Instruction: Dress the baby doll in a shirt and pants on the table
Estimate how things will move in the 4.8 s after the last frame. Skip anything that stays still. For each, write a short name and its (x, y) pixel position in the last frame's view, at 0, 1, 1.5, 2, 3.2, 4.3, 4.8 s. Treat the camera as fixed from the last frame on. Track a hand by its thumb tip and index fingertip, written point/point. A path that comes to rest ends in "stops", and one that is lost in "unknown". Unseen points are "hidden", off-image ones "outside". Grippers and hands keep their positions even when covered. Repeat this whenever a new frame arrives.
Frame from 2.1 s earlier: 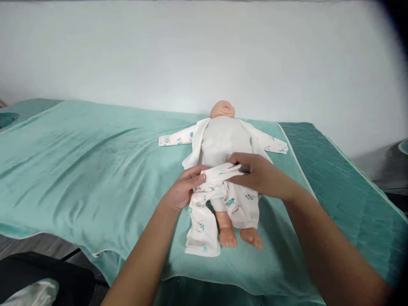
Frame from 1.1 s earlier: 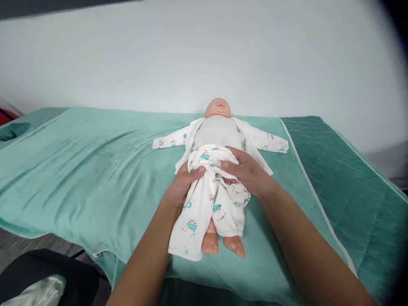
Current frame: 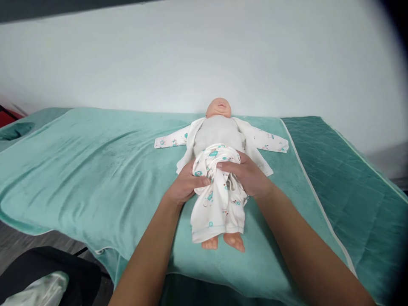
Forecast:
white printed baby pants: (217, 190) (213, 189) (215, 189) (217, 205) (208, 218) (211, 194) (213, 187)
baby doll: (219, 141) (219, 141) (219, 141) (219, 141) (222, 149) (222, 152) (220, 149)
left hand: (212, 180)/(216, 158) (204, 168)/(210, 161) (206, 169)/(213, 160) (207, 211)/(208, 198) (194, 255)/(193, 247) (189, 171)/(191, 165) (190, 164)/(192, 161)
right hand: (217, 165)/(211, 157) (210, 184)/(205, 174) (215, 177)/(206, 161) (209, 198)/(211, 192) (210, 218)/(217, 206) (215, 205)/(216, 199) (214, 192)/(212, 186)

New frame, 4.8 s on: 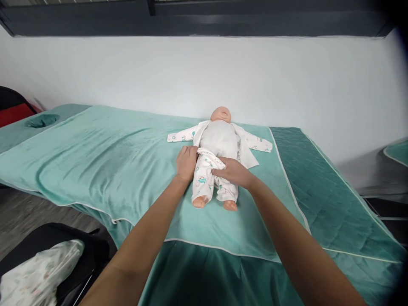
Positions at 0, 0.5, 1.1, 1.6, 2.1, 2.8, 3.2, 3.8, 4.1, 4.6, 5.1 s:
white long-sleeved baby shirt: (198, 133) (198, 133) (198, 133) (198, 133) (198, 133) (194, 134) (188, 138) (188, 139) (191, 136) stops
left hand: (196, 154)/(197, 152) (196, 155)/(197, 152) (196, 156)/(197, 152) (195, 154)/(196, 151) (188, 147)/(188, 148) (191, 144)/(189, 148) (174, 145)/(170, 144) (171, 153)/(175, 148) (191, 162)/(191, 164) (190, 160)/(188, 165) (192, 164)/(193, 165)
right hand: (214, 170)/(212, 168) (213, 169)/(214, 169) (217, 164)/(218, 166) (215, 158)/(218, 166) (223, 157)/(225, 158) (242, 159)/(243, 155) (260, 162)/(256, 157) (268, 163)/(266, 162) (246, 170)/(243, 170) (243, 169)/(245, 175) (237, 176)/(232, 172)

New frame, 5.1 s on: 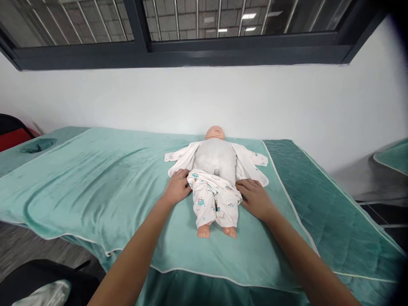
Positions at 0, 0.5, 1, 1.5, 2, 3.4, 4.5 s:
white printed baby pants: (215, 196) (215, 196) (214, 196) (214, 198) (216, 184) (218, 186) (220, 190)
left hand: (192, 183)/(193, 184) (193, 185)/(196, 186) (192, 176)/(194, 173) (195, 182)/(198, 173) (196, 160)/(194, 158) (196, 152)/(194, 155) (203, 159)/(204, 161)
right hand: (238, 194)/(233, 190) (235, 195)/(234, 196) (236, 188)/(236, 189) (233, 187)/(235, 190) (233, 154)/(237, 159) (234, 152)/(235, 159) (231, 168)/(228, 165)

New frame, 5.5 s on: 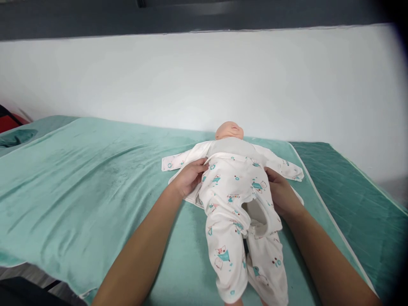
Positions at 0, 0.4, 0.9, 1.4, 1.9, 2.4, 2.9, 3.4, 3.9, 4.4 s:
white printed baby pants: (242, 218) (242, 217) (238, 215) (239, 214) (242, 213) (239, 215) (240, 216) (240, 216) (239, 216) (237, 211)
left hand: (213, 168)/(215, 163) (213, 167)/(216, 159) (217, 165)/(220, 163) (217, 167)/(220, 162) (216, 163)/(221, 162) (210, 160)/(210, 158) (215, 160)/(219, 158) (217, 159)/(220, 161) (214, 155)/(216, 160) (210, 150)/(211, 157)
right hand: (254, 181)/(254, 172) (254, 180)/(252, 169) (251, 181)/(252, 175) (250, 180)/(249, 172) (256, 179)/(254, 171) (264, 171)/(266, 169) (261, 169)/(254, 164) (256, 171)/(253, 164) (249, 172)/(255, 171) (245, 153)/(252, 161)

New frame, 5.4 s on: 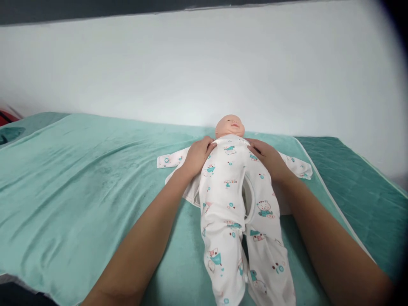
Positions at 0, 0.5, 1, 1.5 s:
left hand: (216, 143)/(213, 149) (213, 145)/(221, 140) (208, 168)/(214, 154) (209, 172)/(210, 164)
right hand: (247, 146)/(247, 155) (249, 143)/(245, 141) (260, 161)/(252, 152) (260, 165)/(256, 169)

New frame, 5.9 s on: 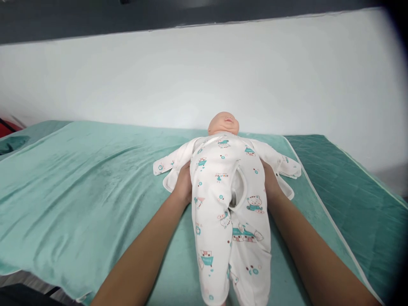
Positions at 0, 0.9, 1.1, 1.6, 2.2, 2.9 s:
white printed baby pants: (229, 212) (227, 207) (226, 206) (226, 205) (226, 205) (224, 209)
right hand: (244, 165)/(242, 159) (247, 152)/(245, 149) (243, 153)/(242, 152) (236, 154)/(240, 153) (238, 143)/(235, 143) (224, 184)/(225, 180)

